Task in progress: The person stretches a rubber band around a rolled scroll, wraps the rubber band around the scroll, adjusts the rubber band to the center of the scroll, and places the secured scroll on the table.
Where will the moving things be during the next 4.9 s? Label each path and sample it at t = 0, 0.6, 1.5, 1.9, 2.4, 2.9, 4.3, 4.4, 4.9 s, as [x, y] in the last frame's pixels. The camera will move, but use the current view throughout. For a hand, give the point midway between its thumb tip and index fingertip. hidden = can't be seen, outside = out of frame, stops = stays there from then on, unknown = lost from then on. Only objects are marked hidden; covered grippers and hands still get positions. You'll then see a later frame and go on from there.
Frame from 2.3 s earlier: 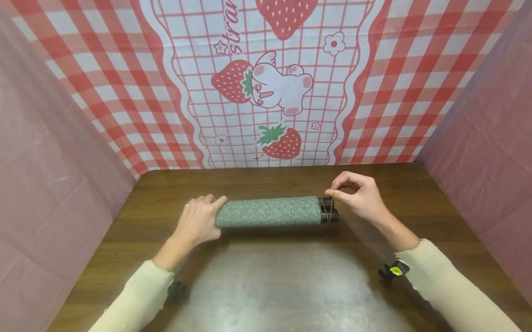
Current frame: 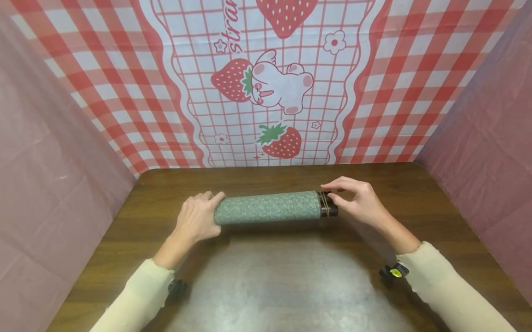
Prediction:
rolled green scroll: [269, 207] [265, 207] [275, 210] [278, 211] [280, 210] [282, 211] [274, 205] stops
left hand: [225, 208] [222, 208] [233, 209] [236, 210] [243, 208] [243, 211] [229, 213] stops
right hand: [330, 191] [330, 194] [325, 206] [328, 207] [333, 206] [334, 206] [340, 200] [339, 201] [337, 205]

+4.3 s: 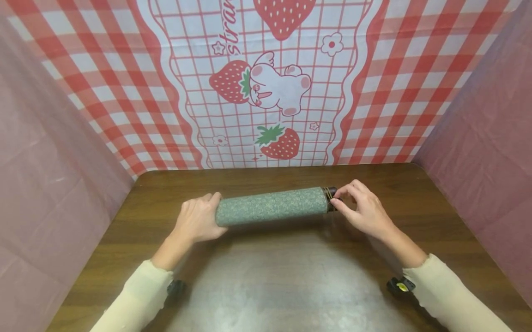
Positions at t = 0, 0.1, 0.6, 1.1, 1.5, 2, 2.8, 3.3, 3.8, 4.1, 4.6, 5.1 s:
yellow rubber band: [328, 197] [329, 198] [327, 198] [325, 197] [325, 195] [328, 190] [329, 188] [330, 190] [332, 200] [333, 202] [336, 204] [337, 206]
right hand: [338, 201] [337, 202] [335, 206] [329, 209] [329, 209] [326, 208] [329, 202] [334, 200] [340, 194] stops

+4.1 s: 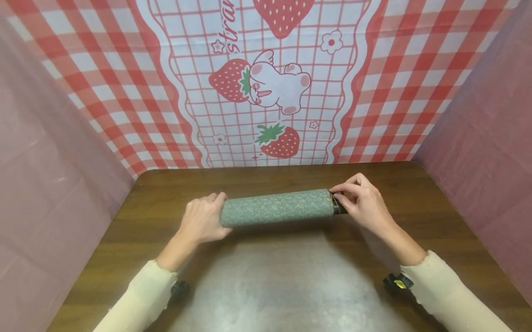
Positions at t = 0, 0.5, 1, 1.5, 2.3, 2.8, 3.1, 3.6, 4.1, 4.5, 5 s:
rolled green scroll: [277, 208] [279, 210] [279, 210] [276, 211] [284, 214] [285, 216] [286, 216] [283, 215] [280, 214] [280, 212] [273, 205]
yellow rubber band: [333, 200] [336, 203] [336, 204] [336, 205] [344, 210] [344, 214] [345, 218] [342, 215] [338, 212] [335, 209] [326, 197]

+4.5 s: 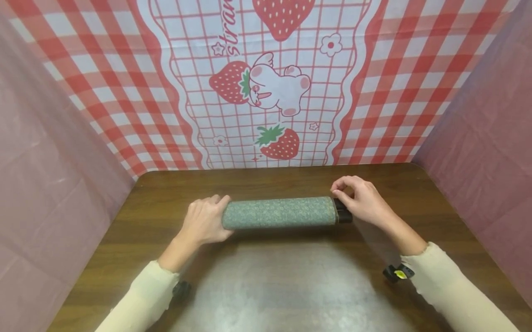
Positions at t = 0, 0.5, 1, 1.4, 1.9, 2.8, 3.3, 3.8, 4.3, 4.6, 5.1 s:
rolled green scroll: [279, 213] [273, 206] [273, 207] [274, 207] [274, 207] [271, 201] [271, 200] [272, 200] [273, 201] stops
yellow rubber band: [335, 210] [326, 198] [326, 199] [328, 200] [327, 196] [322, 190] [322, 190] [321, 190] [321, 191] stops
right hand: [337, 192] [338, 194] [333, 199] [335, 201] [338, 199] [335, 203] stops

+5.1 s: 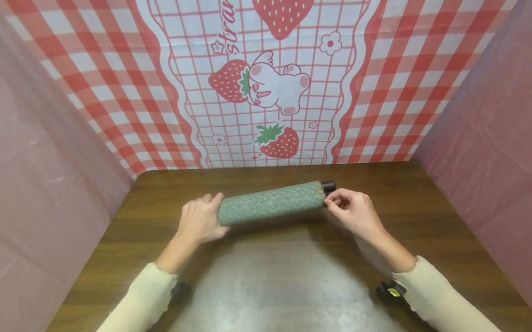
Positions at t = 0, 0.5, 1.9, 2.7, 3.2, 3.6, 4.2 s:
rolled green scroll: [272, 204] [270, 208] [272, 219] [272, 224] [273, 225] [274, 224] [273, 220]
yellow rubber band: [322, 194] [321, 201] [324, 218] [326, 225] [328, 228] [327, 226] [327, 220]

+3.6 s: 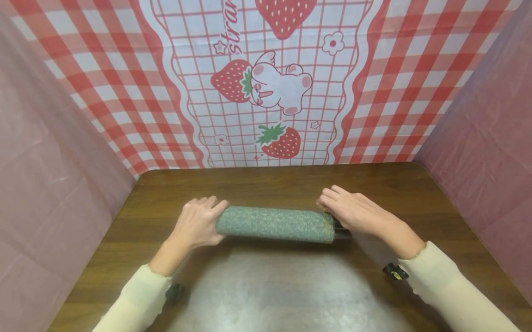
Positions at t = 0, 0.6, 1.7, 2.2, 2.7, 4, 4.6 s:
rolled green scroll: [275, 224] [274, 220] [273, 214] [273, 211] [272, 207] [265, 190] [266, 188]
yellow rubber band: [329, 227] [329, 220] [325, 211] [324, 204] [322, 197] [308, 162] [309, 159]
left hand: [232, 217] [231, 216] [233, 215] [233, 215] [232, 217] [232, 227] [236, 227]
right hand: [330, 209] [336, 204] [345, 203] [350, 195] [353, 193] [340, 187] [334, 172]

